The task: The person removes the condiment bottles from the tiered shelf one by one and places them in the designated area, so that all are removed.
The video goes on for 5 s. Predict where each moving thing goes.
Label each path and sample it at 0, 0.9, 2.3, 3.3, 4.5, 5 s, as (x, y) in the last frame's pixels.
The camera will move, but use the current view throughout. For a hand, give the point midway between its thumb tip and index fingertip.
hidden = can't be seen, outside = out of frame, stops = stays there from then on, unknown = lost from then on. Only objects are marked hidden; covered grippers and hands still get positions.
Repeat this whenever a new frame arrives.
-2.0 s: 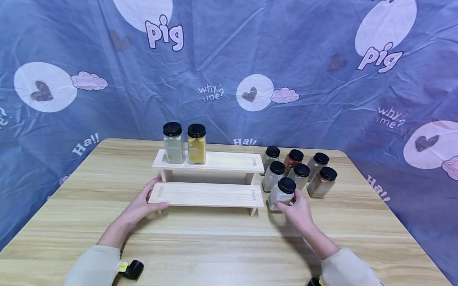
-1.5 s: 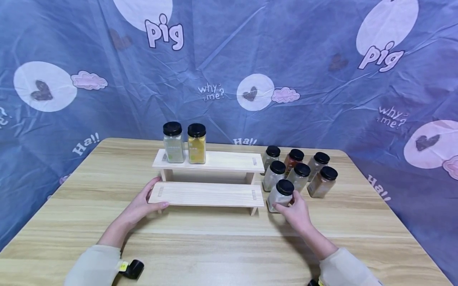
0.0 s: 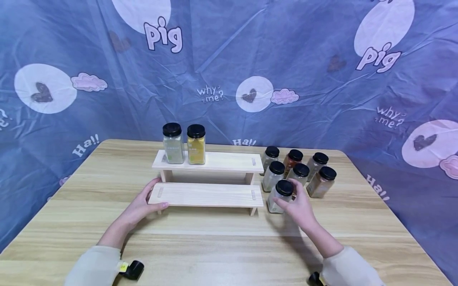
black-lidded jar of yellow spice: (196, 145) (196, 145) (196, 145) (196, 145) (206, 160) (225, 168)
right hand: (287, 190) (275, 156) (212, 140) (197, 145) (207, 161) (227, 170)

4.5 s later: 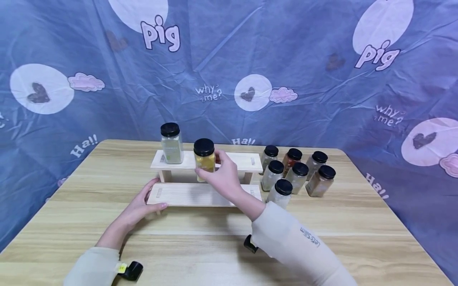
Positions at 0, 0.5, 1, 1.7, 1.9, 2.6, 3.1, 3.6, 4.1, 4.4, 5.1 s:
black-lidded jar of yellow spice: (205, 160) (224, 168) (253, 168) (289, 166) (299, 170) (317, 184) (313, 193) (309, 195) (305, 197) stops
right hand: (206, 162) (226, 170) (256, 171) (292, 171) (305, 174) (322, 189) (316, 196) (313, 197) (309, 199) stops

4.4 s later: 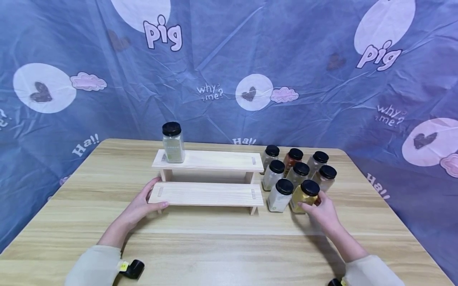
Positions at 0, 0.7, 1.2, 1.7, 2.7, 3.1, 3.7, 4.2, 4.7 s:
right hand: (309, 198) (308, 198) (309, 198) (311, 191) (307, 154) (286, 141) (249, 140) (217, 144) (192, 147)

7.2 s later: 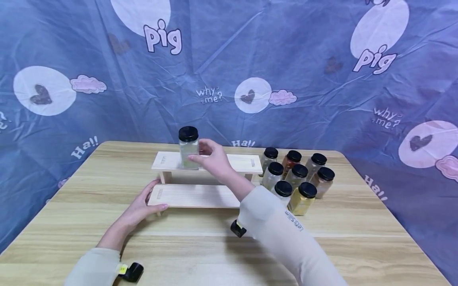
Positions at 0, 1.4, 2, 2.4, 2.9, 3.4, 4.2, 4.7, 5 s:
black-lidded jar of pale green spice: (190, 149) (249, 156) (295, 159) (325, 164) (341, 175) (342, 187) (333, 198) (328, 200) (328, 201)
right hand: (194, 150) (256, 157) (303, 159) (333, 166) (352, 178) (356, 193) (345, 204) (340, 206) (340, 207)

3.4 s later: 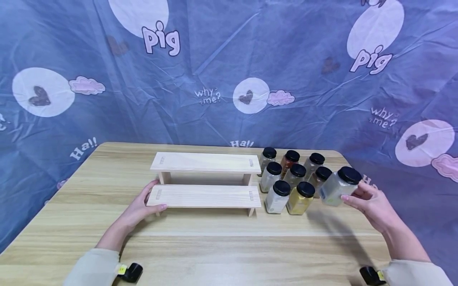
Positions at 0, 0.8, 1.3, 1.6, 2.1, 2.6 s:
black-lidded jar of pale green spice: (340, 187) (331, 197) (326, 199) stops
right hand: (354, 192) (342, 203) (338, 205) stops

